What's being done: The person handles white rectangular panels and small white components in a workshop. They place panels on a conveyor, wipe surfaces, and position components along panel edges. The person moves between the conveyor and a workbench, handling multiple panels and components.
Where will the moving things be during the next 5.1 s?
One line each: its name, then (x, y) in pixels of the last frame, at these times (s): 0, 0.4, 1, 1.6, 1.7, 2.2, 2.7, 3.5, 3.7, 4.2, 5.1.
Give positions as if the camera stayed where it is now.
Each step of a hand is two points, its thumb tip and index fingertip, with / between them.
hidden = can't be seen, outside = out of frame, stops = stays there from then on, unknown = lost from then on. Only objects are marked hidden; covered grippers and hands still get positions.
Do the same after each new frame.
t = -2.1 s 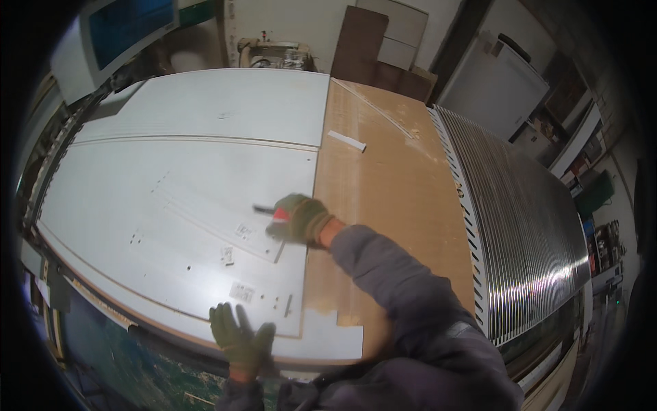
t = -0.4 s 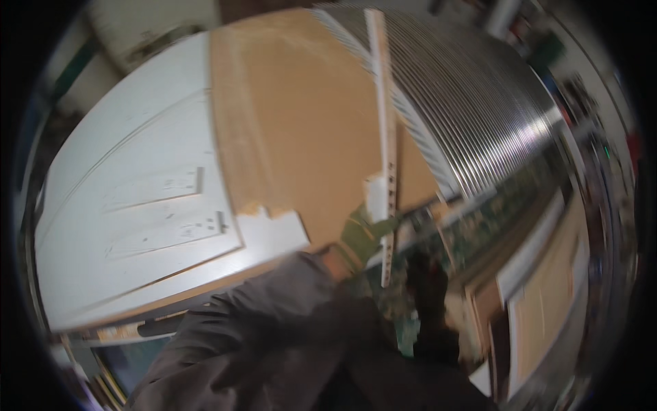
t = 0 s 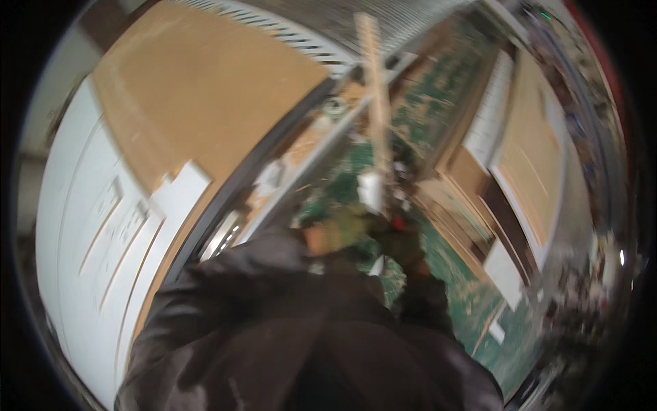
red utility knife: (397, 221) (326, 199) (225, 169) (220, 173) (228, 172) (260, 115) (294, 235) (351, 381) (448, 386) (387, 318) (199, 292)
long white L-shaped offcut: (139, 298) (139, 298) (139, 298) (170, 319) (169, 314) (175, 324) (265, 387) (477, 361) (512, 358) hidden hidden
left hand: (376, 227)/(381, 214) (338, 246)/(333, 234) (188, 280)/(185, 279) (161, 311)/(168, 310) (159, 311)/(167, 309) (166, 327)/(171, 324) (279, 410)/(266, 408) (497, 382)/(492, 382) (526, 360)/(523, 359) (449, 325)/(448, 323) (314, 321)/(313, 322)
right hand: (378, 231)/(379, 210) (441, 282)/(449, 277) (242, 188)/(209, 150) (244, 185)/(212, 166) (251, 185)/(219, 168) (291, 136)/(245, 122) (266, 131)/(228, 115) (375, 362)/(357, 385) (455, 375)/(445, 389) (402, 318)/(386, 321) (207, 295)/(199, 292)

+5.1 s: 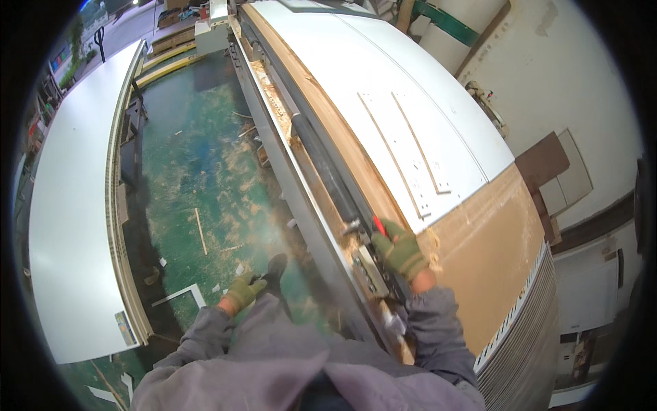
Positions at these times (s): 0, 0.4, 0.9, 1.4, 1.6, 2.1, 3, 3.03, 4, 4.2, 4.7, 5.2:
red utility knife: (378, 224) (330, 85) (351, 117) (425, 248) (447, 275) (357, 102) (399, 182) (404, 193) (432, 241) (441, 254) (367, 302) (396, 345)
left hand: (263, 284)/(258, 276) (234, 255)/(232, 254) (242, 247)/(240, 247) (258, 251)/(255, 247) (265, 257)/(262, 251) (250, 210)/(247, 208) (248, 200)/(246, 199) (249, 200)/(247, 199) (253, 202)/(253, 200) (263, 209)/(264, 204) (312, 207)/(317, 199) (394, 226)/(402, 211)
right hand: (374, 235)/(374, 220) (329, 90)/(336, 93) (357, 124)/(360, 128) (429, 257)/(432, 257) (447, 282)/(448, 279) (354, 107)/(358, 105) (398, 184)/(404, 186) (405, 195)/(411, 198) (434, 246)/(439, 245) (439, 263)/(438, 257) (356, 305)/(364, 295) (386, 348)/(398, 337)

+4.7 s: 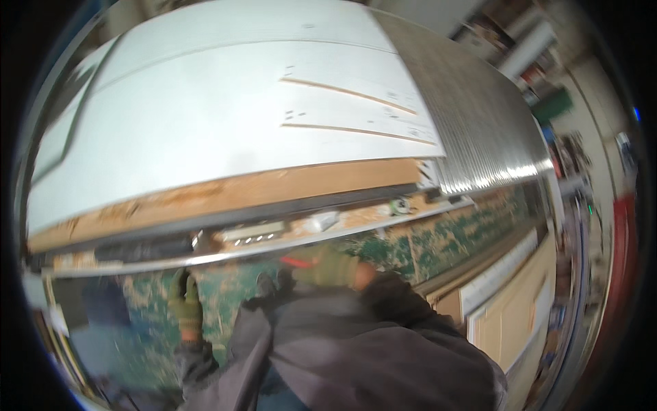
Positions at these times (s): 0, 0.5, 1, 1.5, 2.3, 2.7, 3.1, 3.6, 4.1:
red utility knife: (296, 262) (363, 245) (399, 224) (295, 173) (370, 155) (296, 164) (237, 166) (346, 158) (393, 233)
left hand: (191, 278)/(184, 269) (227, 207)/(214, 192) (298, 245)/(279, 236) (275, 284)/(257, 283) (274, 282)/(258, 280) (283, 280)/(265, 278) (273, 297)/(259, 296) (283, 288)/(268, 285) (321, 278)/(303, 273)
right hand: (295, 277)/(288, 261) (350, 261)/(346, 241) (393, 239)/(382, 223) (300, 179)/(290, 167) (377, 158)/(372, 151) (305, 166)/(295, 160) (252, 166)/(253, 158) (355, 165)/(343, 157) (392, 242)/(381, 231)

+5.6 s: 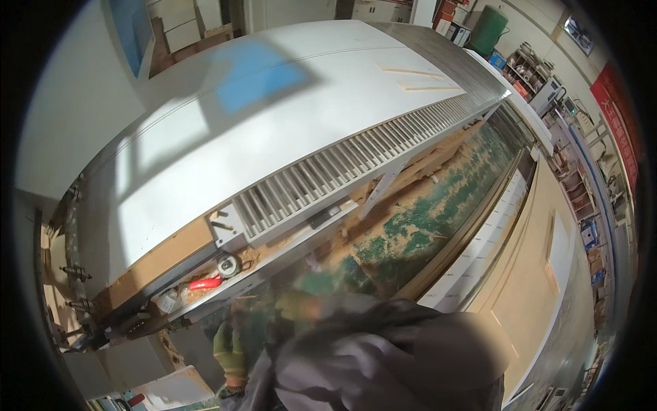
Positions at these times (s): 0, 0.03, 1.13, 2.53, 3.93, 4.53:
left hand: (234, 334)/(225, 325) (238, 329)/(228, 319) (296, 260)/(282, 256) (405, 220)/(395, 224) (429, 229)/(421, 234) (430, 220)/(421, 226)
right hand: (278, 314)/(270, 309) (287, 314)/(279, 308) (349, 240)/(337, 236) (412, 132)/(408, 128) (409, 135)/(405, 133) (403, 137)/(399, 135)

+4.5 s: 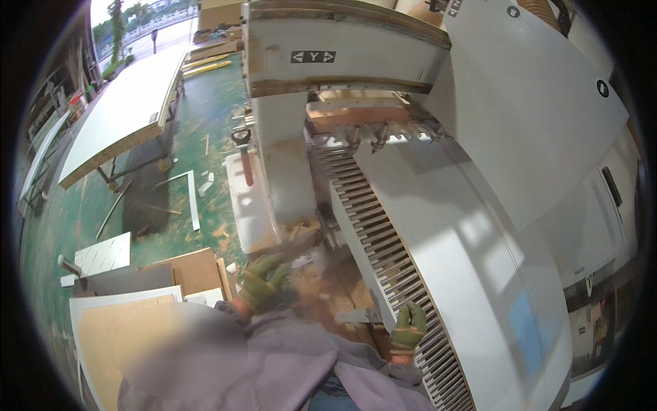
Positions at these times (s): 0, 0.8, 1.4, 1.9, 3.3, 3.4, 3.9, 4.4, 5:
left hand: (288, 270)/(286, 257) (263, 224)/(259, 214) (215, 170)/(213, 168) (217, 133)/(214, 129) (296, 68)/(296, 64) (294, 71)/(293, 69) (294, 70)/(295, 67) (304, 78)/(304, 72) (262, 101)/(270, 99)
right hand: (406, 309)/(409, 305) (348, 250)/(351, 244) (282, 140)/(284, 135) (278, 98)/(281, 96) (324, 58)/(331, 57) (320, 58)/(325, 56) (399, 98)/(405, 93) (332, 107)/(338, 108) (308, 106)/(316, 109)

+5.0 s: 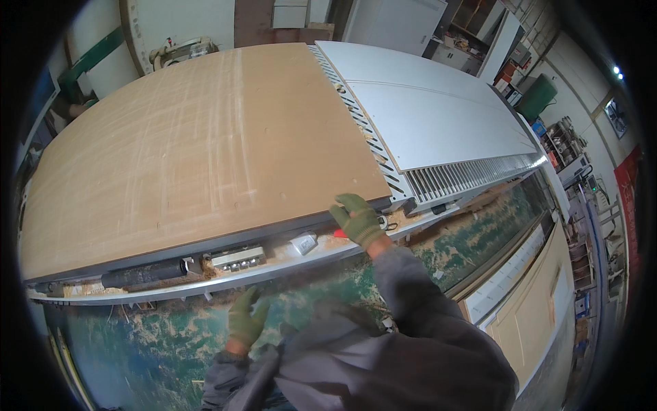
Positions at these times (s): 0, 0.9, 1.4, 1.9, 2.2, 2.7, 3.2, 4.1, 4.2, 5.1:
red utility knife: (340, 233) (332, 239) (381, 231) (375, 100) (369, 99) (375, 104) (383, 147) (327, 242) (331, 239) (339, 236)
left hand: (267, 304)/(255, 288) (300, 293)/(288, 282) (279, 207)/(270, 193) (279, 155)/(276, 148) (277, 153)/(274, 148) (279, 153)/(276, 147) (280, 153)/(276, 148) (279, 301)/(264, 295) (278, 302)/(262, 298) (260, 264)/(263, 257)
right hand: (332, 210)/(338, 199) (338, 247)/(336, 237) (385, 238)/(383, 228) (369, 100)/(374, 101) (366, 99)/(371, 101) (368, 103)/(377, 104) (388, 142)/(384, 148) (339, 249)/(330, 243) (347, 245)/(339, 241) (324, 193)/(322, 181)

